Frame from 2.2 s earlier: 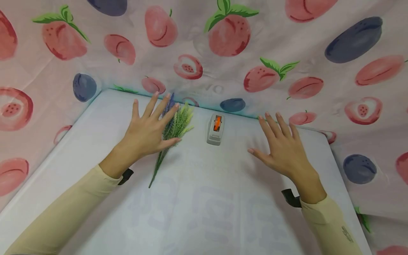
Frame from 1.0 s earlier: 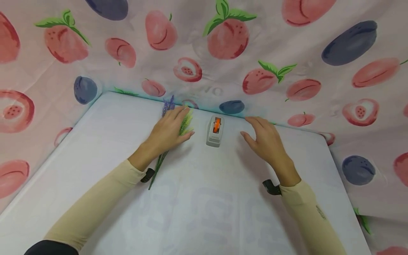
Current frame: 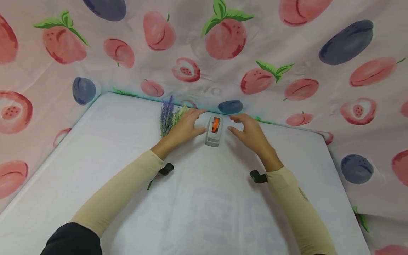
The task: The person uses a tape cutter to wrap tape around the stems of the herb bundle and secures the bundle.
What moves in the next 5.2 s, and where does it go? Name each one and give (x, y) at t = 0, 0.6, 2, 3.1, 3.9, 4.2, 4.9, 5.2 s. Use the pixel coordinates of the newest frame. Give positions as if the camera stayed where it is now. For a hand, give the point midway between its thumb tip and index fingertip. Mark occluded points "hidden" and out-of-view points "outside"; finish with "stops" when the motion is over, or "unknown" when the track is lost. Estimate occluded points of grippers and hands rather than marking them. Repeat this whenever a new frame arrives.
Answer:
left hand: (208, 120) (212, 120) (219, 125) stops
right hand: (230, 123) (224, 121) (215, 123) (219, 129) (218, 135) (217, 135) (222, 122) (219, 123)

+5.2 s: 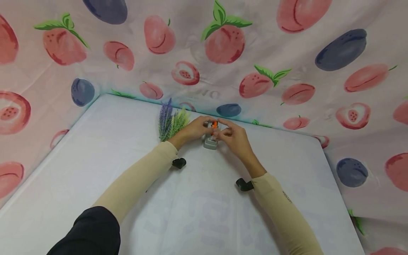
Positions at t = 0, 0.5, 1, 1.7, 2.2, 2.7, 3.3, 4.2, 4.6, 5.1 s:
clear tape strip: hidden hidden hidden (213, 136) (212, 137) (213, 139) (213, 141) (212, 145) (212, 146) (212, 150)
right hand: (218, 126) (217, 130) (217, 138) (215, 140) (214, 142) (216, 143) (215, 146) (214, 152) stops

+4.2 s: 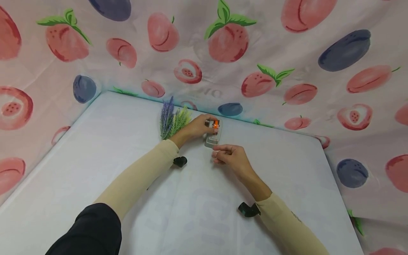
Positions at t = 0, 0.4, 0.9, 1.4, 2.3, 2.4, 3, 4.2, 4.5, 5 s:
clear tape strip: (214, 144) (214, 145) (213, 149) (212, 152) (211, 157) (211, 158) stops
left hand: (219, 125) (219, 125) (219, 125) (219, 125) (219, 125) (219, 125) (219, 125) (188, 133) (176, 138) (167, 144)
right hand: (215, 151) (215, 152) (216, 153) (212, 160) (211, 168) (211, 169) (210, 173) (209, 176) stops

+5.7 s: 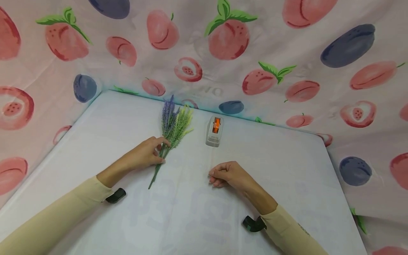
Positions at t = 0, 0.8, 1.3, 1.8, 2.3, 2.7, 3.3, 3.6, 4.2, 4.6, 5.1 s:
purple and green herb bundle: (171, 137) (171, 136) (173, 136) (174, 137) (179, 136) (191, 135) (207, 135) (214, 134) (230, 139) (235, 144) (239, 154)
left hand: (170, 154) (170, 157) (170, 154) (167, 154) (170, 157) (177, 162) (189, 159) (197, 156) (208, 157) (212, 159) (214, 162)

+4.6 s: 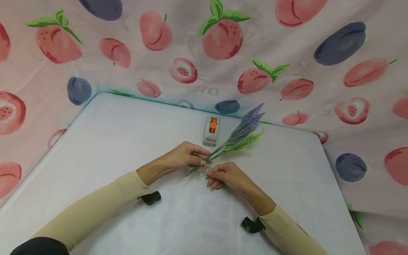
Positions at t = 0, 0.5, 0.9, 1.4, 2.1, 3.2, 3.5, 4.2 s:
purple and green herb bundle: (230, 144) (234, 153) (239, 158) (237, 160) (233, 158) (238, 162) stops
left hand: (209, 159) (211, 162) (213, 163) (212, 163) (200, 164) (204, 169) stops
right hand: (208, 176) (209, 176) (208, 176) (209, 176) (208, 175) (209, 174) (210, 170) (215, 170)

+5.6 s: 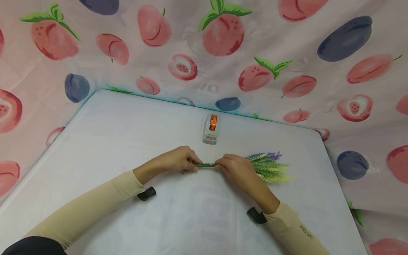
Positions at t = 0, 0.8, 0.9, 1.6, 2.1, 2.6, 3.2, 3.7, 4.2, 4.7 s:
purple and green herb bundle: (244, 166) (244, 168) (244, 166) (246, 167) (247, 160) (247, 162) (245, 158) stops
left hand: (200, 168) (197, 167) (197, 166) (199, 159) (198, 158) (199, 154) (202, 151) (201, 152) (202, 153) (202, 150)
right hand: (216, 166) (217, 166) (217, 165) (217, 162) (221, 159) (221, 159) (221, 154) stops

